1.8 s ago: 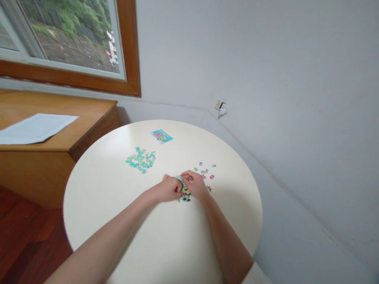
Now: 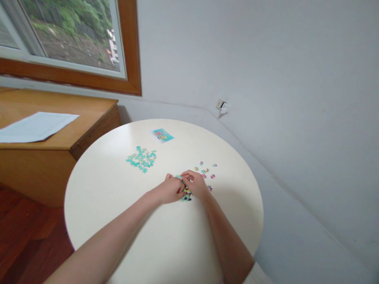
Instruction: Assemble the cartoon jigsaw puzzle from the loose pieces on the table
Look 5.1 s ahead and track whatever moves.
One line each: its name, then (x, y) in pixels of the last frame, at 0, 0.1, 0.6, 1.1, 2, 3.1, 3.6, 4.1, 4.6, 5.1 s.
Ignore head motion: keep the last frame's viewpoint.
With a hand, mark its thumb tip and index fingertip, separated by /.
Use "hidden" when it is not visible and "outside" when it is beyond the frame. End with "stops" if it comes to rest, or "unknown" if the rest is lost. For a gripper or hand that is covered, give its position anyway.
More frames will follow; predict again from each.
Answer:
left hand: (183, 193)/(175, 195) (183, 193)/(176, 195) (183, 192)/(176, 195) (185, 201)/(176, 195) (185, 200)/(177, 196) (186, 199)/(177, 197) (185, 195)/(177, 197) stops

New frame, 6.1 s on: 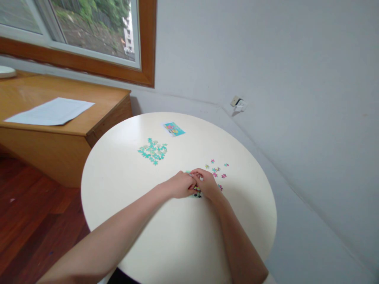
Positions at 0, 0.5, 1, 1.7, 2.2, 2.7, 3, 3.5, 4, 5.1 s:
left hand: (195, 191)/(187, 194) (193, 192)/(187, 193) (188, 199)/(190, 194) (192, 195)/(186, 191) (193, 194)/(185, 190) (190, 181)/(188, 181) (190, 184)/(190, 180) (189, 182)/(190, 179) (190, 181)/(192, 177) (192, 174)/(194, 169)
right hand: (193, 175)/(190, 176) (193, 176)/(190, 177) (193, 176)/(189, 176) (193, 175)/(189, 176) (193, 175)/(189, 176) (194, 174)/(190, 174) (194, 174)/(190, 174) (195, 175)/(190, 174) (206, 166)/(202, 165) (209, 172)/(211, 164)

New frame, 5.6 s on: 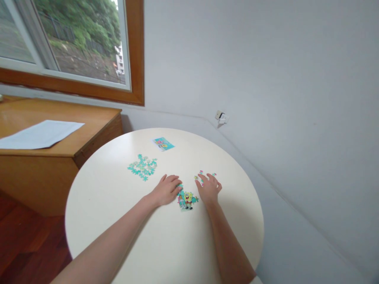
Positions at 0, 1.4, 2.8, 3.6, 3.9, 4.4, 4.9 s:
yellow-green puzzle piece: (197, 177) (197, 181) (182, 184) stops
right hand: (198, 180)/(198, 175) (195, 181)/(194, 180) (182, 182)/(183, 183) (184, 186)/(182, 183) stops

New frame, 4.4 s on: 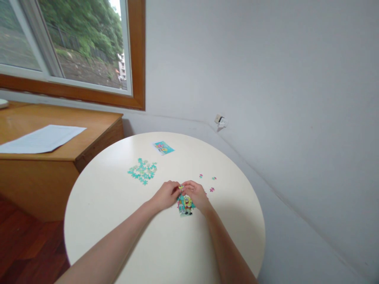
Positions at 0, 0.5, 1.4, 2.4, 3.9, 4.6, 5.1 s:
yellow-green puzzle piece: (181, 187) (181, 187) (180, 190) (181, 191) (180, 195) (175, 190) (177, 201)
left hand: (180, 190)/(181, 195) (181, 190)/(180, 196) (180, 193)/(179, 198) (181, 195)/(179, 198) (178, 199)/(172, 202) (176, 189)/(170, 194) (176, 201)/(173, 207)

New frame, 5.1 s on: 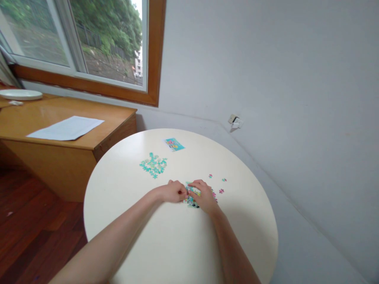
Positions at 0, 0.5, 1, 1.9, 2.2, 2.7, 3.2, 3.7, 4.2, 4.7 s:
left hand: (184, 197)/(181, 203) (184, 199)/(179, 204) (185, 199)/(180, 205) (186, 199)/(180, 205) (187, 200)/(181, 206) (188, 202)/(182, 205) stops

